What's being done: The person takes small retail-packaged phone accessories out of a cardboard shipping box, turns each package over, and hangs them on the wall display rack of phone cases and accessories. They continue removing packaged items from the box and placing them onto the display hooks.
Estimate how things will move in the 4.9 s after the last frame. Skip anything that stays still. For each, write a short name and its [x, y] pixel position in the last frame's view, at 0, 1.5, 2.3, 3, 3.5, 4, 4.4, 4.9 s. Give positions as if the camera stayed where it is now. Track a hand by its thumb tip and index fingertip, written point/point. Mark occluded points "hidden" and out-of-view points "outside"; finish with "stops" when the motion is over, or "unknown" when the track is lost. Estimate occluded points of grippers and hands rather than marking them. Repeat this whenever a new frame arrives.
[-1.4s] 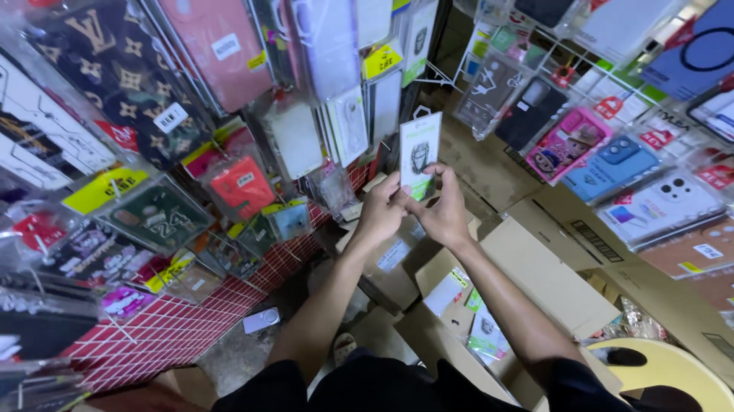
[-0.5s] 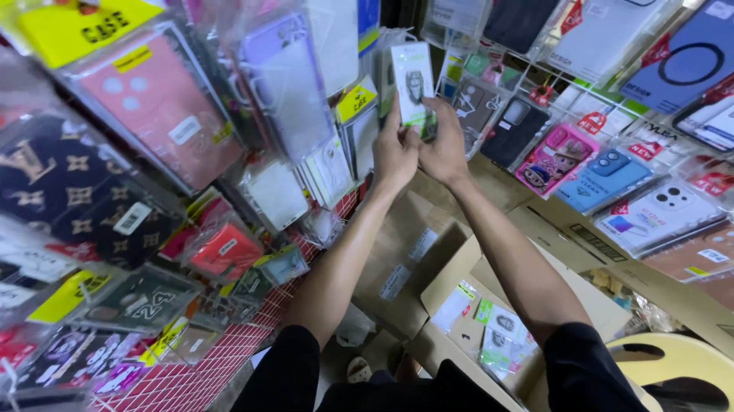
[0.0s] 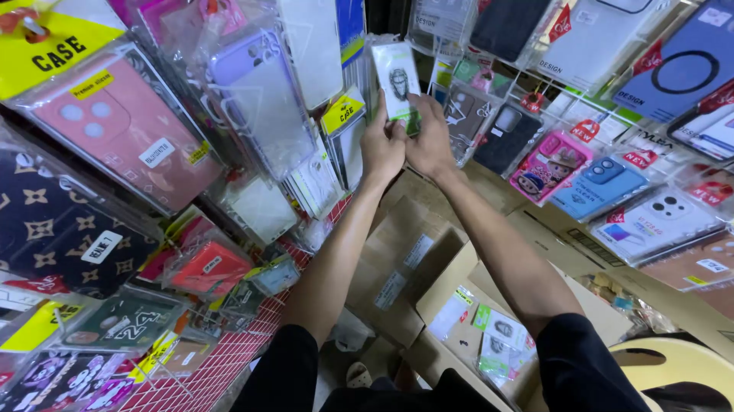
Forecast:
white and green gorilla screen protector pack: [398, 84] [363, 171] hidden hidden hidden hidden hidden hidden
white and green gorilla screen protector pack: hidden hidden [533, 408] [542, 408] [542, 411] [546, 410] outside outside
left hand: [400, 126]/[380, 89] [482, 331]/[487, 322] [480, 389]/[485, 383] [476, 386]/[475, 388] [471, 385]/[478, 387] [476, 388]/[483, 388] [468, 395]/[475, 387] [464, 400]/[473, 390]
right hand: [399, 127]/[412, 96] [496, 360]/[501, 348] outside outside outside outside outside outside

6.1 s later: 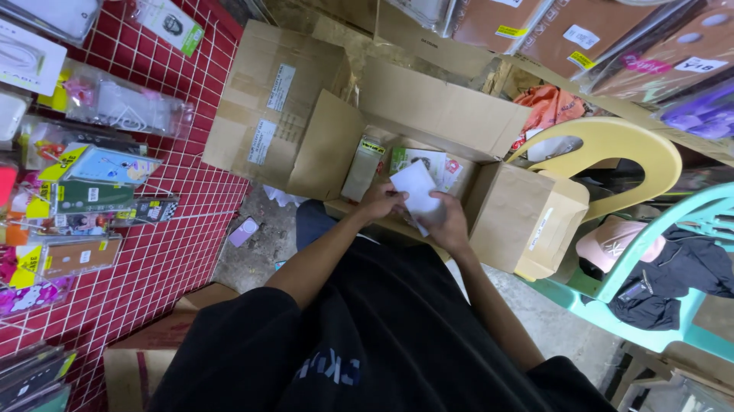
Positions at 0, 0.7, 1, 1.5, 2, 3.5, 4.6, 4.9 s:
white and green gorilla screen protector pack: [417, 195] [409, 200] [402, 205] [398, 177] [382, 180] [237, 154] outside outside
left hand: [408, 196]/[406, 198] [408, 185]/[416, 179] [397, 178]/[405, 173] [379, 182]/[378, 178] [358, 187]/[355, 183] [221, 165]/[207, 141] outside outside
right hand: [420, 215]/[433, 195] [404, 215]/[408, 189] [395, 211]/[399, 185] [422, 185]/[382, 178] [404, 189]/[365, 183] [236, 169]/[238, 157] outside outside

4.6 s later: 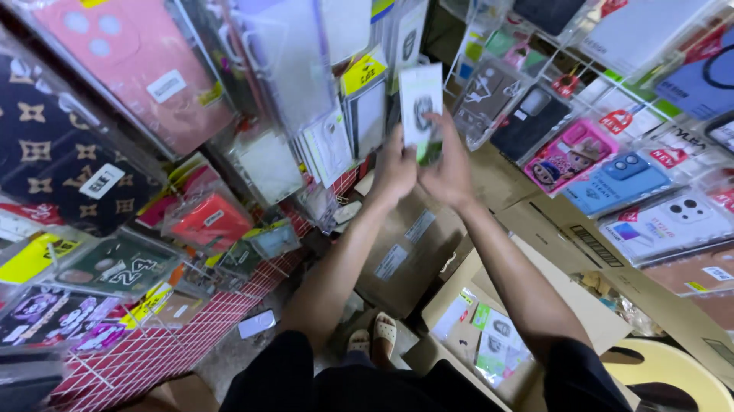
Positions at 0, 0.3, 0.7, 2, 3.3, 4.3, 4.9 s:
white and green gorilla screen protector pack: [422, 112] [426, 57] [415, 44] [412, 74] hidden hidden hidden
left hand: [414, 144]/[413, 120] [417, 88]/[417, 62] [409, 75]/[408, 53] [507, 355]/[506, 351] [444, 369]/[447, 363] [497, 372]/[490, 359] [480, 355]/[469, 338]
right hand: [412, 157]/[427, 114] [417, 100]/[434, 57] [412, 86]/[423, 41] [505, 366]/[509, 337] outside/[503, 405] [511, 387]/[508, 388] [520, 387]/[516, 386]

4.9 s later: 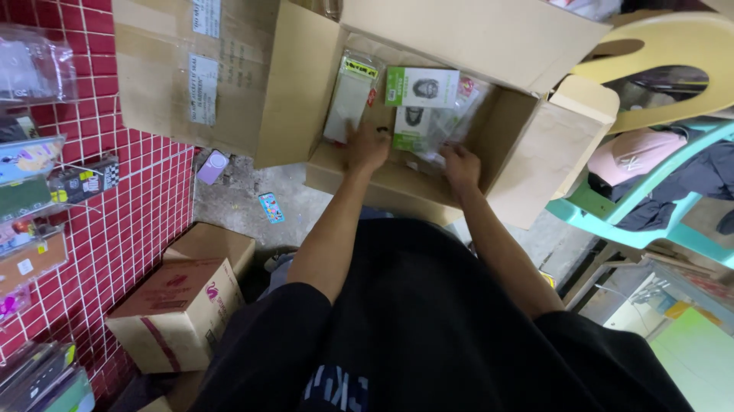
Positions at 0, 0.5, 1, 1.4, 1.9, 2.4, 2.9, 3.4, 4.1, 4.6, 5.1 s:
bagged clear phone case with yellow label: [351, 97] [351, 97] [355, 89] [371, 88] [372, 87] [378, 84] [349, 94] stops
white paper insert card: [347, 108] [378, 116] [380, 115] [404, 100] [404, 100] [404, 100] [404, 100] [403, 104] [363, 103] [360, 90] [360, 90]
bagged clear phone case with red tag: [454, 124] [454, 121] [457, 118] [463, 113] [461, 104] [462, 100] [461, 109] [464, 117] [461, 119] [428, 118] [379, 104]
left hand: [389, 139]/[374, 123] [380, 137]/[368, 122] [375, 129]/[360, 115] [372, 125]/[348, 105] [385, 117]/[358, 108] [378, 120]/[369, 118] [390, 126]/[338, 95] [416, 120]/[407, 117] [372, 133]/[349, 110] [400, 120]/[392, 110] [356, 108]/[359, 94]
right hand: [442, 149]/[442, 147] [423, 162]/[439, 141] [412, 158]/[425, 138] [433, 156]/[446, 145] [430, 151]/[436, 145] [427, 146]/[434, 139] [431, 152]/[441, 148] [440, 150]/[438, 154] [431, 154]/[435, 152] [416, 143]/[417, 135] [377, 151]/[380, 132]

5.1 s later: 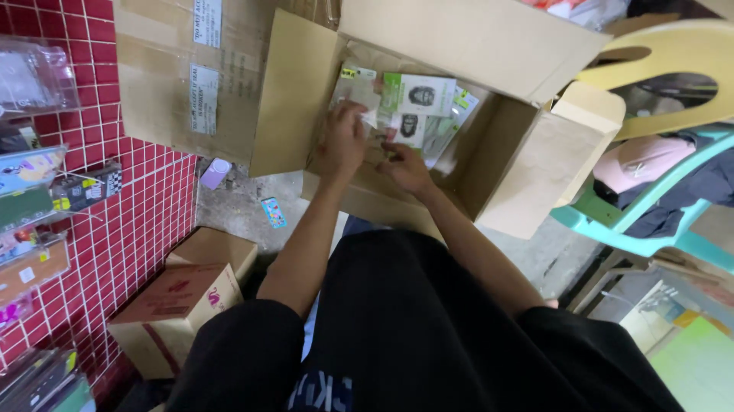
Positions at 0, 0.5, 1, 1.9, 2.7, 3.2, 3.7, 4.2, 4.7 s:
white and lime charging cable box: [454, 120] [454, 120] [454, 120] [459, 121] [455, 213] [484, 363] outside outside outside
bagged clear phone case with red tag: [384, 117] [380, 101] [371, 96] [349, 115] [349, 115] [349, 115] [349, 115] hidden hidden
left hand: [361, 123]/[363, 109] [369, 133]/[369, 117] [377, 142]/[374, 123] [417, 180]/[415, 159] [404, 166]/[401, 171] [439, 196]/[433, 177] [400, 216]/[403, 204] [327, 262]/[331, 242] [310, 291]/[306, 264]
right hand: [381, 166]/[385, 146] [383, 161]/[387, 142] [378, 134]/[377, 120] [431, 131]/[458, 133] [450, 181]/[431, 179] [444, 189]/[429, 179] [393, 222]/[399, 204] [331, 255]/[345, 242] [292, 286]/[308, 275]

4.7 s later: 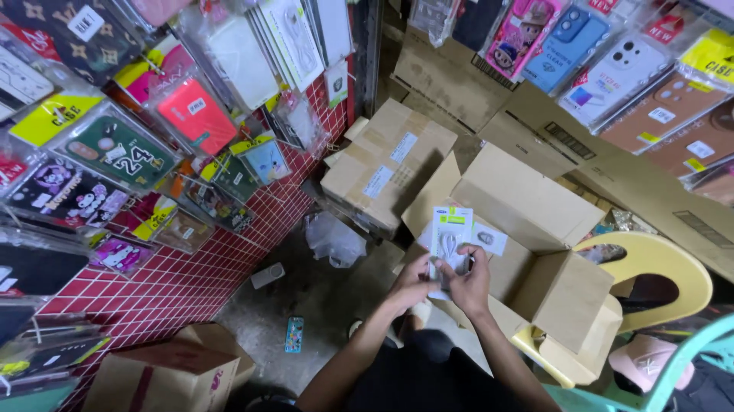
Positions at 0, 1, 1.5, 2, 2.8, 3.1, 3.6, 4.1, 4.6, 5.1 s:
white and lime charging cable box: [450, 250] [432, 184] [346, 101] [305, 26] [305, 1] [295, 5] outside outside outside [280, 1]
left hand: [440, 283]/[443, 263] [439, 222]/[428, 207] [361, 146]/[352, 130] [325, 89]/[315, 78] outside outside outside outside outside outside
right hand: [440, 263]/[461, 253] [426, 206]/[445, 187] [349, 125]/[357, 88] [312, 55]/[316, 12] [311, 38]/outside [301, 39]/outside [302, 35]/outside [294, 33]/outside [295, 32]/outside [285, 39]/outside

